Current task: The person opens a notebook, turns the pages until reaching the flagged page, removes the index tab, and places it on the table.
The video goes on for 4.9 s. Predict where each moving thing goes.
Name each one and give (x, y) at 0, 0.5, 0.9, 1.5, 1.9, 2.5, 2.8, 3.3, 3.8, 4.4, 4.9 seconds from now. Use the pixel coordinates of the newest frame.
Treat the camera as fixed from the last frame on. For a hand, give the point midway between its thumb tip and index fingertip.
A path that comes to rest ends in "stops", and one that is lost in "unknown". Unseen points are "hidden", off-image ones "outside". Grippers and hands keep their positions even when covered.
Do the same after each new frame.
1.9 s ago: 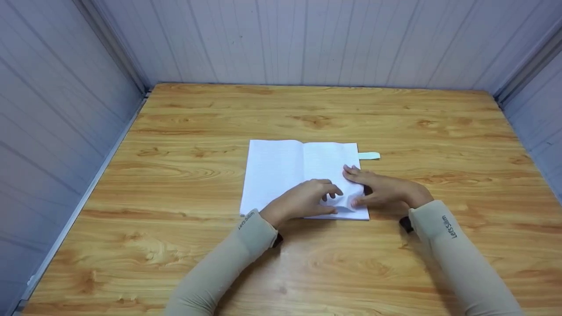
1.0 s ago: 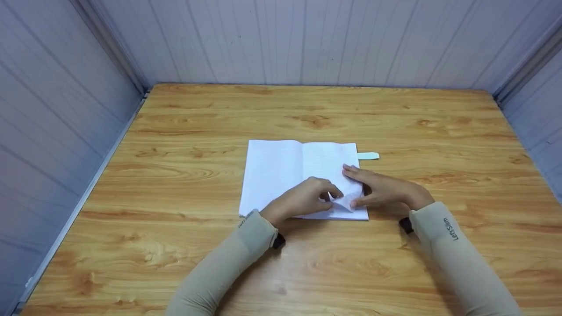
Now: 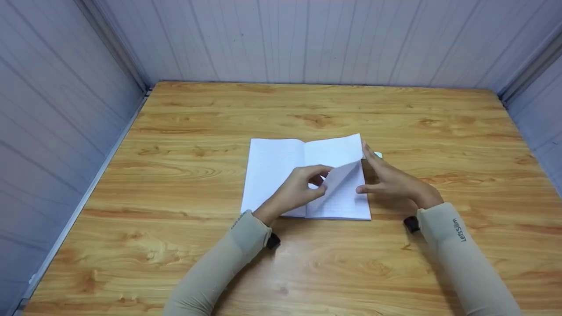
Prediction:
left hand: (329, 178) (315, 164) (302, 157) (285, 159) (274, 160) (266, 164) (265, 170) (269, 186) (261, 193) stops
right hand: (356, 164) (355, 168) (352, 173) (352, 177) (351, 178) unknown

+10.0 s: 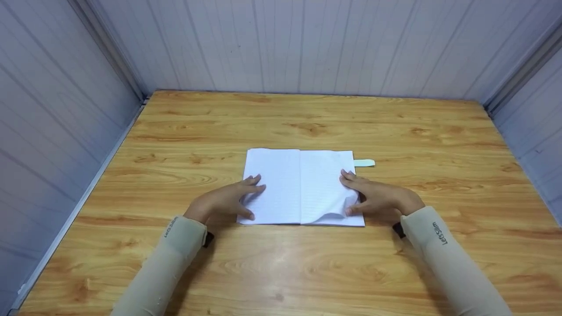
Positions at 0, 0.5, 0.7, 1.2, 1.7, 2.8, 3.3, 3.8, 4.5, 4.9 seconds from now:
left hand: (257, 199) (257, 200) (258, 200) (277, 186) (314, 196) (337, 209) (334, 208) (333, 204) (327, 194) (317, 184)

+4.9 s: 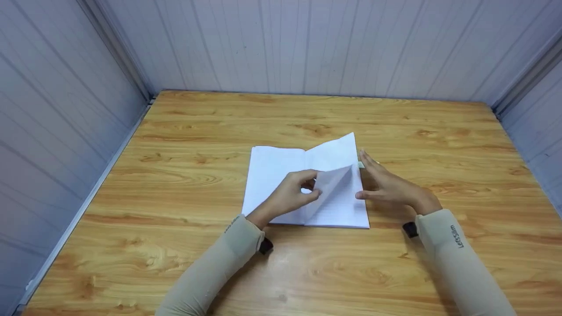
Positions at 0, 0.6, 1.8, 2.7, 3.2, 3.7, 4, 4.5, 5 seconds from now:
left hand: (321, 185) (307, 167) (274, 169) (266, 176) (270, 190) (266, 196) stops
right hand: (355, 172) (352, 180) (348, 187) unknown

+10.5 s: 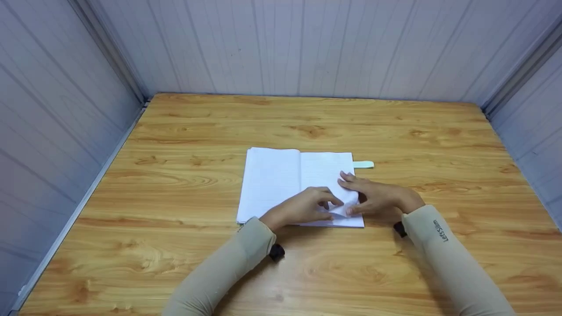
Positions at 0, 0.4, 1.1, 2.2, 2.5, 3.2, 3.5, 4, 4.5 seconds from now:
left hand: (336, 211) (335, 208) (330, 200) (307, 169) (297, 167) (280, 169) (275, 169) (271, 167) (268, 170)
right hand: (340, 194) (341, 194) (341, 188) (352, 174) (350, 179) unknown

